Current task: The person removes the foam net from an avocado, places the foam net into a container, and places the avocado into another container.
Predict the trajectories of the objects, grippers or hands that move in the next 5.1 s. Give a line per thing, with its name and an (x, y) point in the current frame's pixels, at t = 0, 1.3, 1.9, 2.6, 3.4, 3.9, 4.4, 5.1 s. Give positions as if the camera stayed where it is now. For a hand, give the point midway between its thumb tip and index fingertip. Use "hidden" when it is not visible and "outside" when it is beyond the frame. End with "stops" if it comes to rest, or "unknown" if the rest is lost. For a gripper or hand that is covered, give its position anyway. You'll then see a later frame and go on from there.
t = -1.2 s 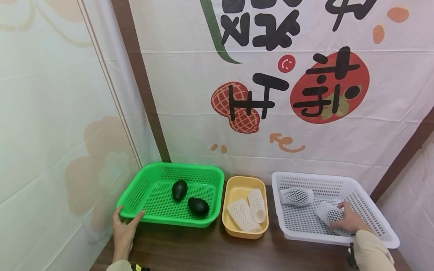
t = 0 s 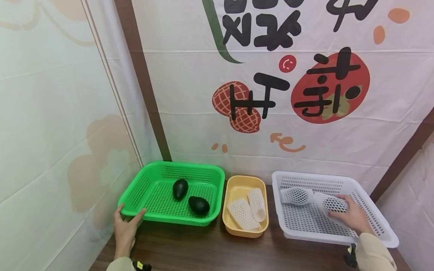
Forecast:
dark avocado: (335, 205) (336, 202) (335, 203) (333, 203) (327, 204) (324, 203) (319, 203) (313, 205)
white foam net: (332, 204) (333, 201) (332, 202) (329, 202) (323, 202) (320, 202) (315, 202) (310, 204)
left hand: (125, 205) (124, 206) (124, 205) (123, 206) (120, 206) (122, 202) (131, 198) (156, 194)
right hand: (323, 203) (325, 202) (323, 202) (319, 202) (313, 201) (309, 201) (304, 201) (297, 203)

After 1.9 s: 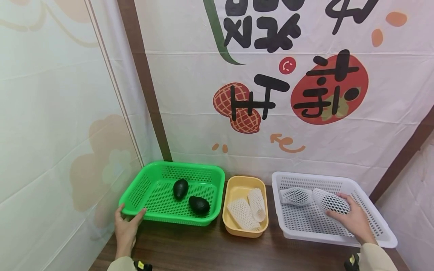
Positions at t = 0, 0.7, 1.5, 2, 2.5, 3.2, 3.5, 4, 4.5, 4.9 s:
dark avocado: (334, 203) (332, 203) (326, 204) (323, 203) (318, 203) (312, 205) (310, 206) (306, 208) (299, 211) (293, 216)
white foam net: (331, 202) (328, 203) (323, 202) (319, 202) (315, 202) (309, 204) (307, 205) (302, 206) (296, 211) (290, 215)
left hand: (125, 205) (124, 205) (121, 205) (123, 201) (132, 197) (157, 193) (163, 193) (174, 196) (188, 200) (194, 204)
right hand: (322, 202) (318, 202) (313, 201) (308, 201) (304, 201) (297, 203) (294, 203) (290, 206) (284, 210) (279, 214)

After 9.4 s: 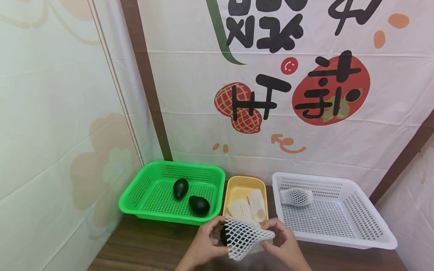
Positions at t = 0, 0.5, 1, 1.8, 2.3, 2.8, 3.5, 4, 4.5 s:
dark avocado: (238, 236) (232, 231) (219, 220) (203, 210) (194, 204) (181, 199) (177, 200) stops
white foam net: (245, 237) (247, 234) (246, 224) (252, 215) (244, 213) (246, 206) (247, 199) stops
left hand: (223, 235) (220, 231) (208, 219) (192, 210) (183, 204) (172, 198) (169, 201) stops
right hand: (253, 234) (255, 229) (254, 219) (256, 209) (246, 206) (249, 204) (245, 200) (243, 203) (240, 207)

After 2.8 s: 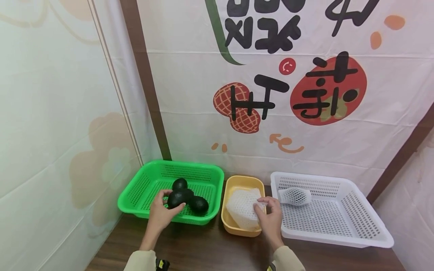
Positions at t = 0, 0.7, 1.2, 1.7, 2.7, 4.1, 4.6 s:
dark avocado: (180, 198) (176, 199) (176, 200) (175, 201) (170, 206) stops
left hand: (171, 198) (168, 200) (168, 201) (168, 201) (167, 202) (136, 196) (125, 200)
right hand: (248, 203) (244, 199) (242, 202) (238, 206) (244, 201) (260, 187) (271, 182)

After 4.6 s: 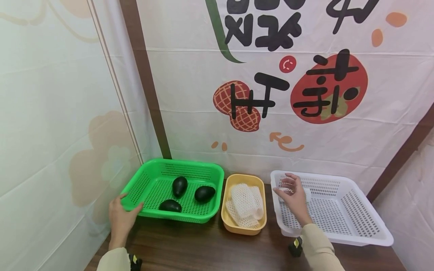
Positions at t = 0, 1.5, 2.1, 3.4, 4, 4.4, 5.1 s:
avocado in white foam net: (294, 195) (294, 195) (294, 195) (291, 196) (291, 194) (294, 188) (300, 187)
right hand: (271, 181) (288, 181) (291, 184) (287, 195) (284, 193) (287, 188) (294, 185)

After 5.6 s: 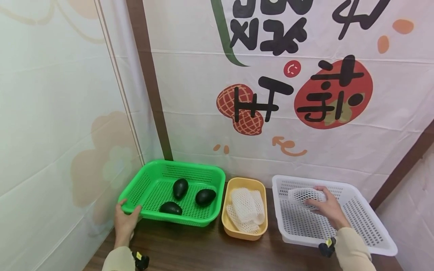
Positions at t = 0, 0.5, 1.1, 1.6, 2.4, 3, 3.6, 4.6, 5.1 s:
avocado in white foam net: (307, 196) (307, 197) (306, 199) (306, 200) (305, 202) (303, 204) (300, 204) (293, 207) (290, 209)
left hand: (124, 202) (124, 202) (122, 202) (118, 202) (114, 195) (122, 190) (134, 187) (150, 190) (161, 193)
right hand: (299, 195) (300, 195) (299, 197) (299, 198) (298, 199) (297, 201) (293, 201) (287, 205) (284, 207)

